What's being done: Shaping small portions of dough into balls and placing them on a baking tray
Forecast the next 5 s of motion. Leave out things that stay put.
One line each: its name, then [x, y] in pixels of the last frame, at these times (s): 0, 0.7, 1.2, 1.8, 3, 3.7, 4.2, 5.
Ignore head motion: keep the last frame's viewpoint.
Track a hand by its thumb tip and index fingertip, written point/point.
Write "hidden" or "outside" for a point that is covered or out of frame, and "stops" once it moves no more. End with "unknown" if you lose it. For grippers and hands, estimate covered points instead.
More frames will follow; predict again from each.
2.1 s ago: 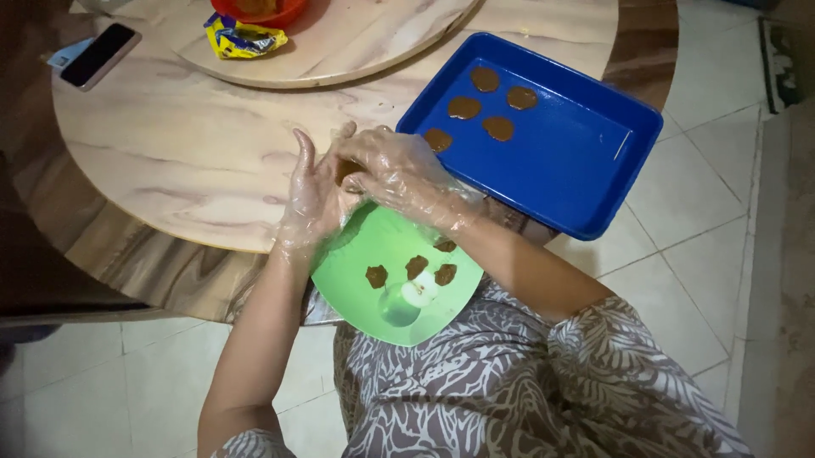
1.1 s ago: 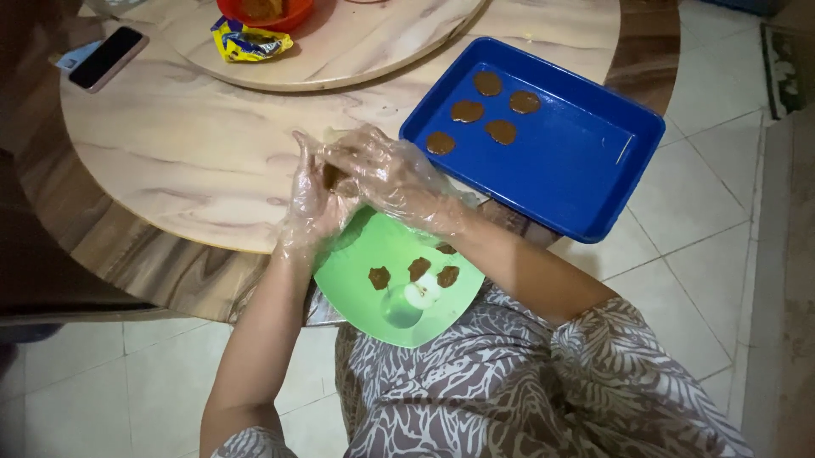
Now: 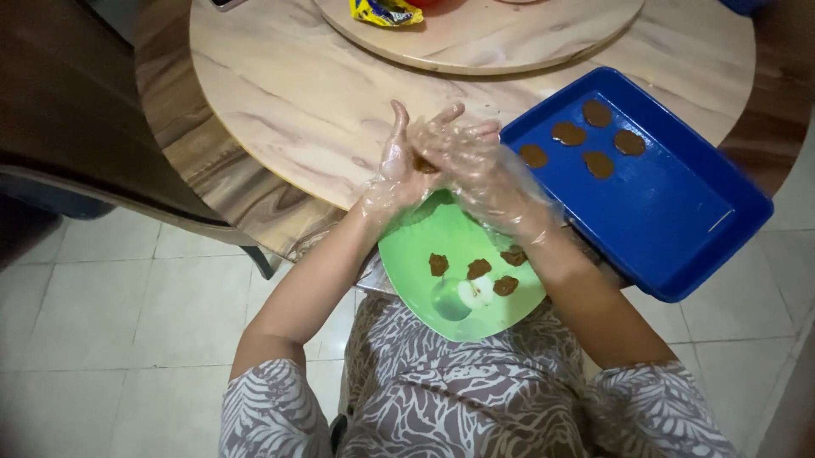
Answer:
brown dough piece: [424, 163] [419, 161] [416, 160] [411, 163] [487, 178] [560, 189] [557, 182] [555, 180]
left hand: [383, 104]/[460, 105] [373, 105]/[445, 95] [375, 99]/[448, 88] [386, 98]/[449, 91] [390, 100]/[441, 94] [405, 100]/[457, 90] [413, 94]/[461, 86] [428, 94]/[469, 91]
right hand: [433, 183]/[424, 140] [420, 209]/[408, 152] [423, 211]/[411, 148] [418, 193]/[419, 137] [467, 184]/[470, 160] [549, 182]/[548, 165] [547, 187]/[534, 173] [551, 181]/[543, 174]

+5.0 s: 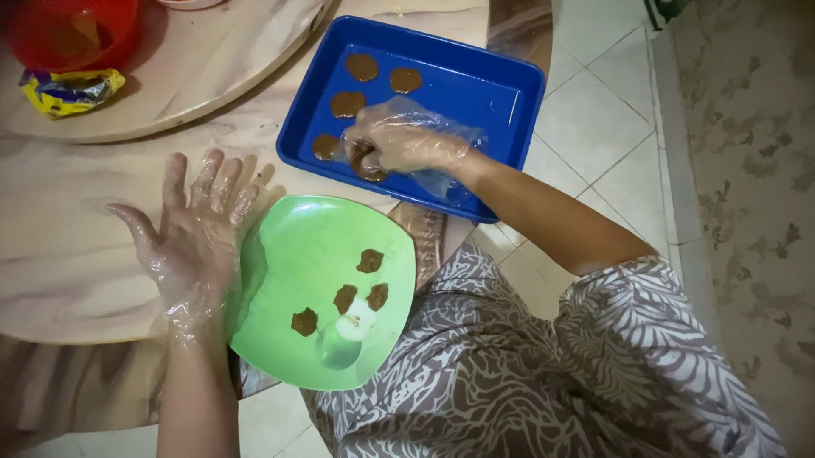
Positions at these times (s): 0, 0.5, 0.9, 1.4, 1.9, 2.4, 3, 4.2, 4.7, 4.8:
brown dough piece: [369, 261] [369, 261] [369, 261] [369, 261] [369, 261] [369, 261] [368, 265] [329, 250] [217, 199] [218, 199]
left hand: [117, 205]/[181, 159] [114, 213]/[173, 164] [102, 214]/[164, 168] [94, 215]/[160, 167] [87, 218]/[151, 171] [87, 232]/[146, 168] [87, 222]/[147, 163] [105, 215]/[177, 161] [148, 191]/[203, 182] [151, 174]/[204, 176]
right hand: [365, 167]/[354, 165] [361, 148]/[358, 147] [381, 184]/[349, 153] [367, 176]/[340, 167] [346, 174]/[343, 169] [343, 171]/[308, 161] [374, 282]/[352, 275] [341, 258]/[323, 253] [210, 211]/[202, 209] [207, 198]/[198, 195]

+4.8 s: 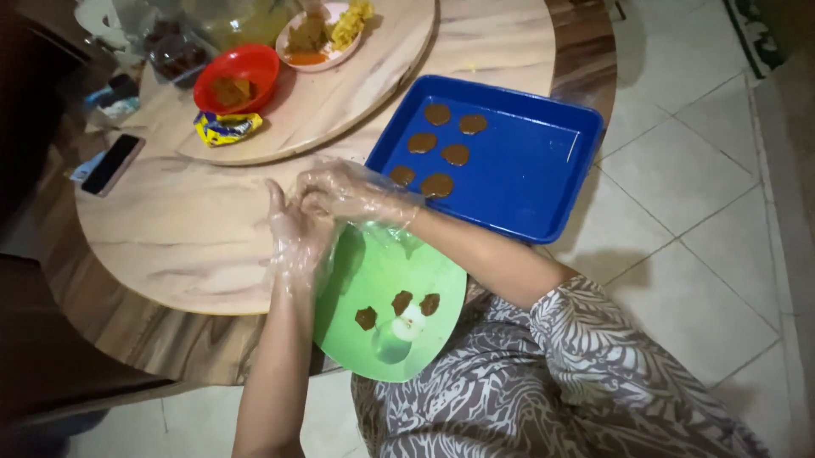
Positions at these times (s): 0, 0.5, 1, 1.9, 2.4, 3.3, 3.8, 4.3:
brown dough piece: [309, 205] [314, 207] [316, 218] [328, 222] [322, 204] stops
left hand: [268, 181]/[303, 185] [272, 191]/[311, 176] [267, 191]/[326, 167] [267, 200]/[315, 170] [267, 192]/[317, 171] [268, 192]/[325, 166] [263, 190]/[326, 168] [274, 188]/[333, 169]
right hand: [304, 199]/[298, 197] [304, 216]/[292, 216] [290, 226]/[277, 236] [314, 239]/[289, 227] [296, 199]/[283, 198] [308, 234]/[299, 229] [303, 246]/[282, 218] [303, 235]/[294, 218]

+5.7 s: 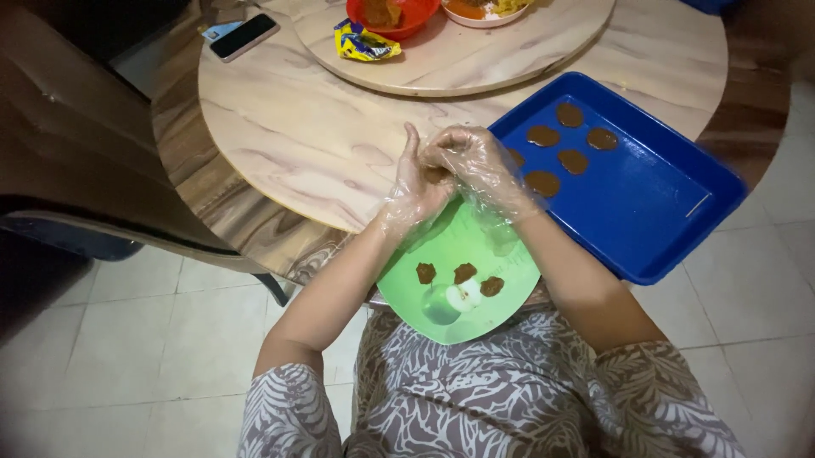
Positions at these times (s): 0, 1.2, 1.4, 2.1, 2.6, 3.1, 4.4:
left hand: [401, 122]/[462, 131] [401, 123]/[456, 130] [402, 123]/[459, 130] [393, 120]/[453, 124] [394, 121]/[453, 120] [383, 123]/[442, 123] [395, 120]/[458, 125]
right hand: [410, 156]/[418, 152] [410, 153]/[419, 150] [412, 160]/[421, 156] [419, 150]/[418, 139] [424, 137]/[424, 135] [412, 167]/[403, 152] [408, 179]/[414, 160]

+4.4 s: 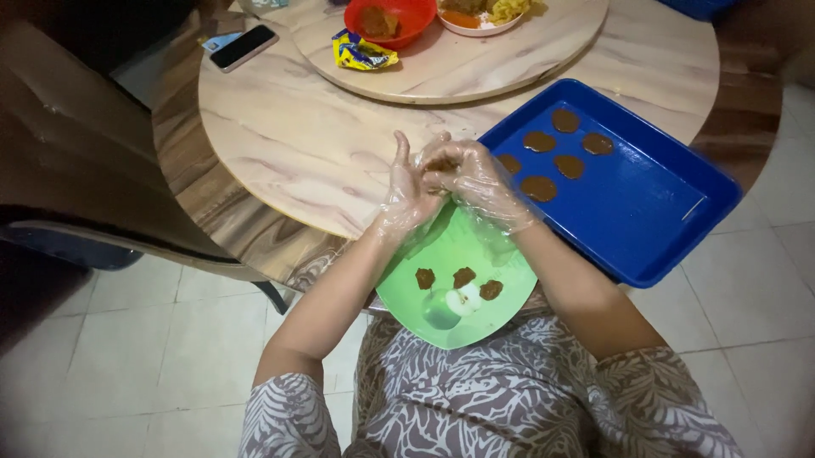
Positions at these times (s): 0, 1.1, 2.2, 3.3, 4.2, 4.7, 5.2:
brown dough piece: [439, 167] [429, 163] [413, 164] [424, 180] [422, 179] [409, 169] [418, 173]
left hand: [392, 126]/[454, 130] [396, 132]/[446, 132] [368, 124]/[430, 102] [385, 119]/[453, 129] [374, 125]/[440, 105] [359, 123]/[422, 98] [367, 127]/[431, 99]
right hand: [406, 184]/[411, 165] [415, 173]/[419, 150] [455, 110]/[425, 106] [420, 202]/[406, 160] [427, 211]/[409, 162] [424, 215]/[405, 171] [413, 214]/[407, 151]

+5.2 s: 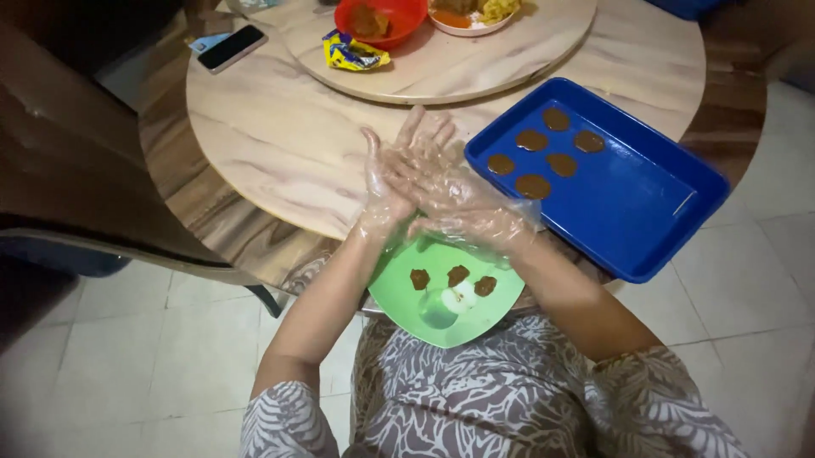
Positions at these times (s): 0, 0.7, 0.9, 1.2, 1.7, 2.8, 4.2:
brown dough piece: [411, 173] [424, 179] [423, 187] [436, 171] hidden [428, 183] hidden
left hand: [358, 128]/[422, 99] [379, 128]/[436, 122] [382, 129]/[442, 125] [383, 119]/[448, 136] [388, 126]/[448, 126] [396, 124]/[463, 122] [384, 129]/[447, 121]
right hand: [407, 215]/[399, 152] [409, 201]/[422, 170] [413, 191]/[423, 180] [422, 168]/[420, 144] [422, 176]/[415, 168] [420, 182]/[414, 173] [426, 167]/[418, 153]

